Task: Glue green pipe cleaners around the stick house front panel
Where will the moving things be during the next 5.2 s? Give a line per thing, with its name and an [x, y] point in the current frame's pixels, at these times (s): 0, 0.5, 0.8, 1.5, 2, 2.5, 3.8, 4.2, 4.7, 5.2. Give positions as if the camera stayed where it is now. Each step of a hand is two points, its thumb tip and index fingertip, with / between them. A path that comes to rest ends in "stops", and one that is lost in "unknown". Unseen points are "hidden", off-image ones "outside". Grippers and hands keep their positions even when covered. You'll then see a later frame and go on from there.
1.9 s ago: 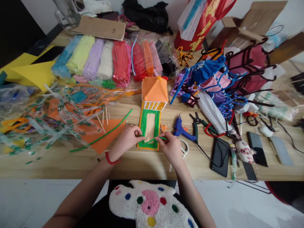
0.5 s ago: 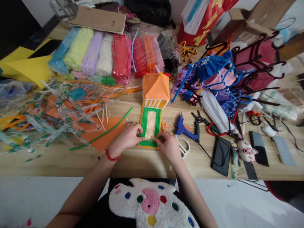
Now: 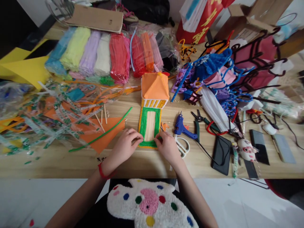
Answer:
short green pipe cleaner: [150, 142] [151, 141] [151, 142] [153, 138] [153, 141] [153, 141] [154, 137] stops
left hand: [142, 140]/[142, 141] [145, 149]/[147, 145] [144, 149]/[146, 145] [143, 151]/[146, 145] [144, 151]/[148, 146] [145, 152]/[150, 146] [151, 146]/[153, 143] [153, 131]/[152, 132] [149, 131]/[148, 133] [148, 131]/[146, 133]
right hand: [156, 139]/[156, 140] [156, 139]/[155, 140] [156, 139]/[156, 140] [156, 137]/[160, 134] [157, 136]/[158, 138] [157, 137]/[157, 138] [155, 135]/[154, 136] [154, 136]/[154, 136] [160, 139]/[157, 137] [158, 139]/[155, 139]

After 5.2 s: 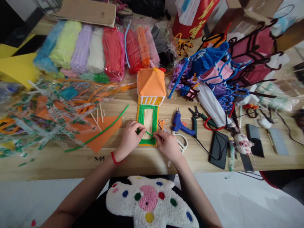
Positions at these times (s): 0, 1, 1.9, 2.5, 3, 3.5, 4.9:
left hand: [146, 129]/[144, 131] [146, 128]/[145, 130] [145, 129]/[144, 127] [140, 140]/[137, 130] [140, 140]/[139, 131] [145, 136]/[147, 133] [151, 140]/[152, 140]
right hand: [156, 137]/[153, 136] [152, 141]/[152, 137] [150, 143]/[151, 138] [150, 139]/[151, 140] [150, 139]/[151, 140] [151, 139]/[151, 139] [183, 132]/[180, 119]

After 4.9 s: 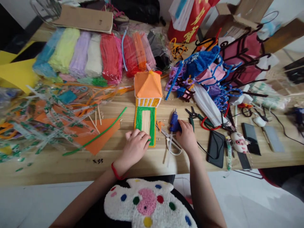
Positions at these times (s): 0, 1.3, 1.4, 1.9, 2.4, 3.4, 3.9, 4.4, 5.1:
short green pipe cleaner: [149, 140] [144, 139] [144, 140] [144, 140] [144, 140] [144, 138] [146, 134] stops
blue hot glue gun: [175, 124] [168, 131] [168, 131] [168, 131] [168, 132] [169, 137] [181, 133] [166, 130] [167, 130]
left hand: [149, 141]/[151, 141] [138, 140]/[138, 140] [138, 140]/[137, 141] [138, 140]/[137, 141] [138, 140]/[137, 141] [139, 136]/[137, 138] [144, 128]/[144, 131] [145, 128]/[146, 129] [142, 130]/[144, 130]
right hand: [181, 132]/[177, 120] [166, 136]/[167, 140] [166, 136]/[167, 141] [165, 137]/[168, 141] [165, 138]/[168, 143] [167, 143]/[171, 149] [177, 138]/[175, 139] [163, 134]/[164, 137] [163, 135]/[165, 137]

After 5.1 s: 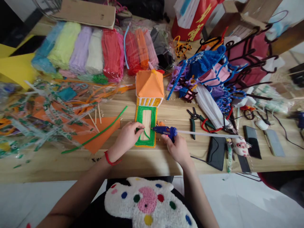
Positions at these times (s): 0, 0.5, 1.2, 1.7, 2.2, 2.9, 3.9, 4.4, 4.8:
blue hot glue gun: [168, 131] [169, 134] [185, 128] [176, 121] [174, 122] stops
left hand: [143, 130]/[144, 130] [143, 129]/[144, 130] [149, 126]/[150, 127] [150, 126]/[150, 127] [150, 126]/[150, 127] [150, 126]/[150, 127] [148, 128]/[146, 130] [153, 151]/[153, 145] [154, 148]/[152, 139]
right hand: [164, 136]/[165, 137] [164, 138]/[166, 140] [181, 136]/[184, 128] [181, 131]/[182, 117] [161, 136]/[161, 136] [152, 138]/[154, 140] [152, 138]/[153, 141] [153, 136]/[155, 140] [153, 131]/[154, 133]

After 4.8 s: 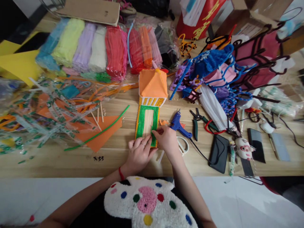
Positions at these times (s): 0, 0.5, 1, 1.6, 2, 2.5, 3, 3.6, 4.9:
left hand: [156, 149]/[154, 139] [156, 148]/[153, 140] [156, 148]/[154, 139] [153, 144]/[151, 137] [154, 146]/[151, 141] [155, 145]/[153, 141] [155, 145]/[153, 142] [154, 146]/[156, 141] [120, 131]/[117, 132]
right hand: [155, 131]/[156, 133] [154, 132]/[157, 132] [155, 131]/[158, 133] [155, 131]/[158, 130] [156, 130]/[157, 130] [156, 128]/[157, 130] [156, 128]/[155, 129] [156, 128]/[155, 128] [143, 143]/[143, 130]

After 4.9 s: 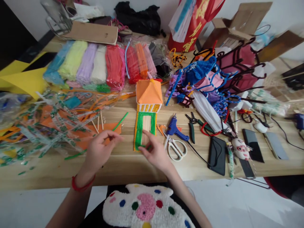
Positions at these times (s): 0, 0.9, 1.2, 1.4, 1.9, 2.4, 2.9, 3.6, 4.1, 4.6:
left hand: [119, 136]/[116, 138] [142, 152]/[149, 147] [143, 152]/[151, 146] [143, 152]/[151, 146] [142, 148]/[147, 143] [142, 150]/[148, 143] [144, 151]/[150, 143] [139, 148]/[143, 143] [139, 146]/[143, 144] [140, 148]/[147, 146]
right hand: [142, 148]/[142, 135] [147, 149]/[146, 148] [149, 146]/[148, 149] [149, 146]/[150, 152] [146, 154]/[145, 159] [149, 145]/[146, 147] [152, 145]/[150, 150] [160, 139]/[156, 138] [150, 148]/[148, 149] [152, 147]/[149, 150]

